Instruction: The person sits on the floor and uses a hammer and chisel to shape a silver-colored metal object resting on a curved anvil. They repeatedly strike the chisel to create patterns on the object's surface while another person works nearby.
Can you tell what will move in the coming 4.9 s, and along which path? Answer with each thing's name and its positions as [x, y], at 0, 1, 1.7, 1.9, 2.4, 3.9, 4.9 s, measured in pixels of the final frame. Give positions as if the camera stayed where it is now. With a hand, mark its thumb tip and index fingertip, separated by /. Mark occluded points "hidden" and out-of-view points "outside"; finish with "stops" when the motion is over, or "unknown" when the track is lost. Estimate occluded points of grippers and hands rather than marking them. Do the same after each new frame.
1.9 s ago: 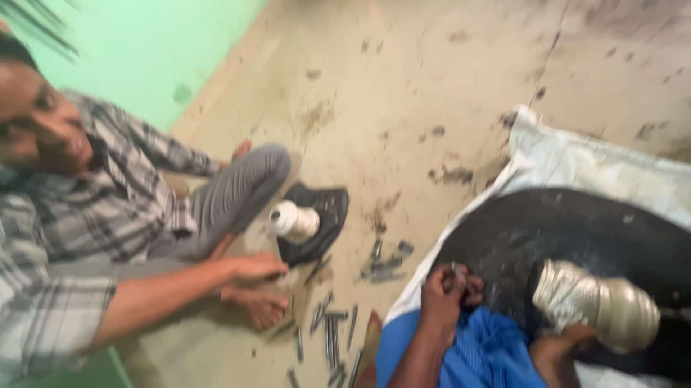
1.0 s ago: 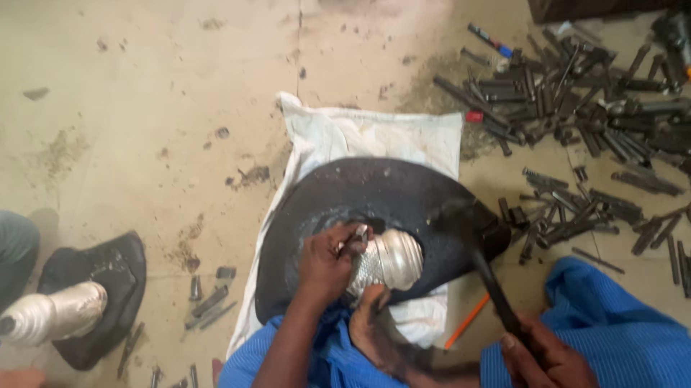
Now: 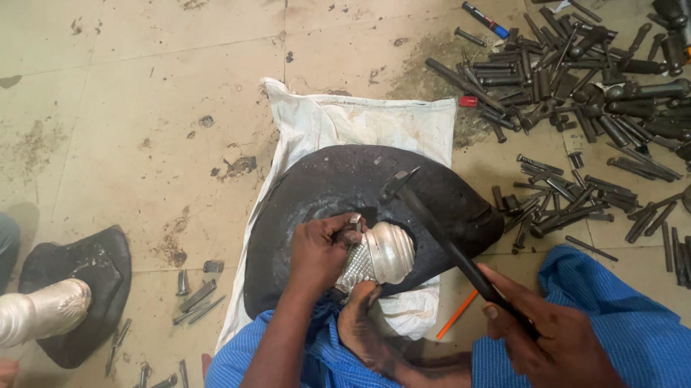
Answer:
hammer with dark handle: [458, 257] hidden [587, 157] [562, 173] [507, 209] [475, 207] [582, 178]
right hand: [490, 317]/[484, 274] [510, 318]/[509, 265] [595, 302]/[603, 251] [592, 305]/[615, 245] [556, 312]/[557, 258] [555, 290]/[536, 264] [561, 315]/[571, 263]

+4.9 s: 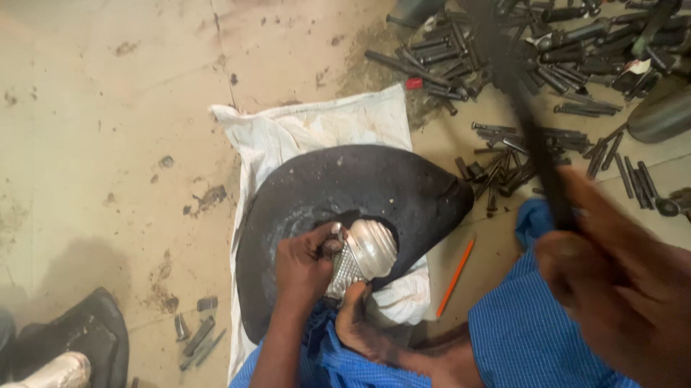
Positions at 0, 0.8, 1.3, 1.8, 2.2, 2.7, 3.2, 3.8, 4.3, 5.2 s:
hammer with dark handle: [531, 129] [482, 238] [451, 251] [606, 104] [541, 107] [398, 212] [430, 164] [403, 213] [439, 220] [477, 227]
small steel chisel: [336, 233] [282, 246] [329, 228] [329, 228] [332, 225] [334, 221] [338, 216] [337, 217] [283, 254] [302, 258]
left hand: [335, 242]/[340, 226] [296, 253]/[294, 235] [332, 233]/[334, 219] [332, 235]/[336, 224] [332, 233]/[337, 219] [335, 228]/[339, 214] [338, 222]/[337, 210] [337, 219]/[338, 212] [286, 252]/[286, 241] [312, 266]/[308, 247]
right hand: [545, 262]/[541, 211] [496, 292]/[504, 239] [474, 296]/[470, 245] [537, 237]/[537, 176] [511, 215]/[508, 159] [453, 241]/[426, 194] [469, 207]/[447, 164] [458, 222]/[437, 198] [506, 221]/[506, 185] [487, 242]/[486, 236]

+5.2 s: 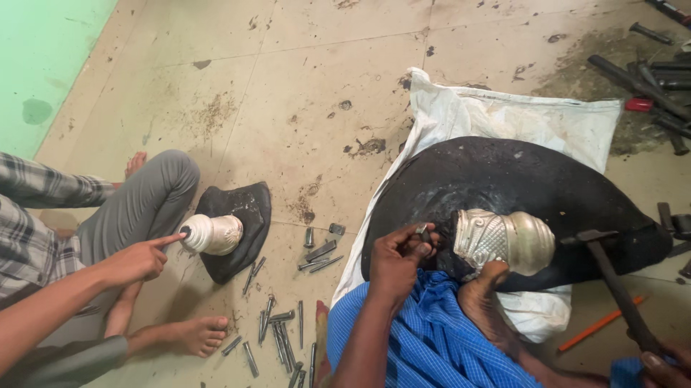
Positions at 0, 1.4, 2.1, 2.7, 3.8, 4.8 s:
hammer with dark handle: [620, 296] [583, 315] [612, 280] [561, 270] [591, 295] [613, 290]
small steel chisel: [422, 233] [459, 210] [474, 219] [474, 226] [472, 238] [478, 221]
left hand: [429, 245]/[432, 226] [459, 223]/[465, 207] [472, 226]/[480, 211] [464, 231]/[476, 217] [456, 241]/[475, 228] [474, 227]/[481, 211]
right hand: [627, 318]/[626, 312] [582, 339]/[583, 319] [634, 346]/[643, 287] [599, 342]/[595, 289] [618, 357]/[615, 321] [626, 356]/[635, 298]

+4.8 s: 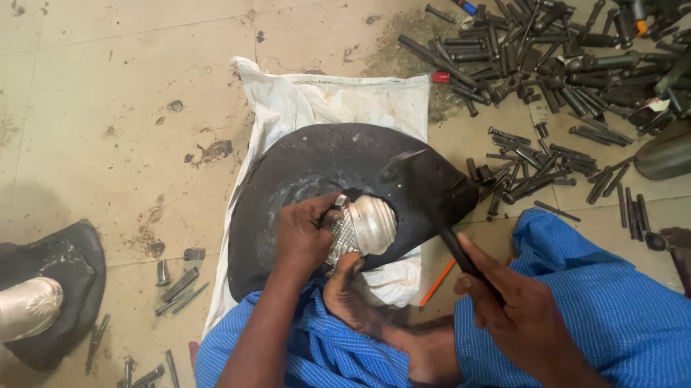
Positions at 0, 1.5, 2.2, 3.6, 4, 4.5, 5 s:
hammer with dark handle: [449, 237] [439, 218] [422, 233] [490, 192] [487, 193] [484, 196] [576, 116]
left hand: [338, 211]/[340, 194] [328, 218]/[330, 201] [328, 222]/[335, 203] [338, 210]/[343, 197] stops
right hand: [466, 288]/[464, 239] [464, 284]/[462, 235] [468, 281]/[459, 234] [514, 266]/[519, 216] [575, 236]/[587, 185] [512, 275]/[514, 224] [562, 241]/[574, 188]

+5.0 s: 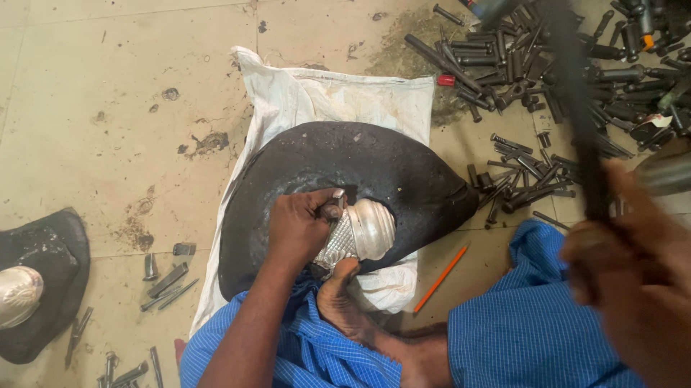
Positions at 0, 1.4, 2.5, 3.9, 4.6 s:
hammer with dark handle: [581, 129] hidden [419, 209] [569, 102] [496, 168]
right hand: [558, 255]/[574, 202] [491, 246]/[492, 197] [481, 253]/[470, 213] [520, 199]/[518, 204] [488, 253]/[496, 212]

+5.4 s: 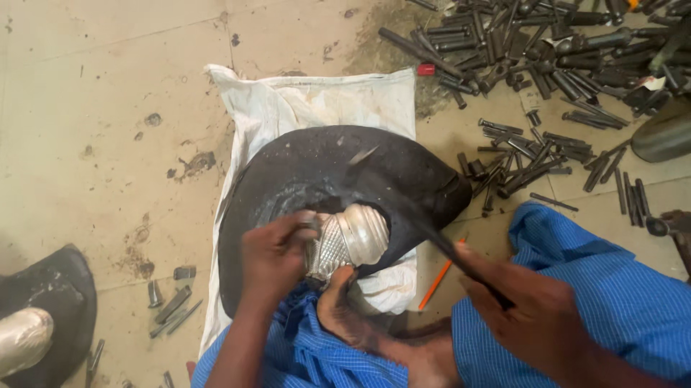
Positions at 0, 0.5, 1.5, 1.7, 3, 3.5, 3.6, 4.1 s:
hammer with dark handle: [432, 234] [447, 233] [510, 154] [642, 238] [464, 228] [395, 242] [411, 237] [413, 226]
small steel chisel: [314, 224] [315, 209] [321, 215] [324, 217] [315, 223] [319, 219] [320, 220] [322, 206]
left hand: [307, 227]/[311, 208] [316, 217]/[322, 200] [323, 220]/[326, 205] [326, 223]/[325, 206] [313, 227]/[318, 211] [316, 226]/[321, 209] [317, 227]/[322, 210] [318, 213]/[320, 195]
right hand: [467, 288]/[465, 248] [467, 284]/[467, 236] [545, 264]/[537, 220] [599, 282]/[559, 257] [493, 296]/[498, 252] [449, 298]/[447, 277] [459, 301]/[451, 269] [454, 281]/[447, 239]

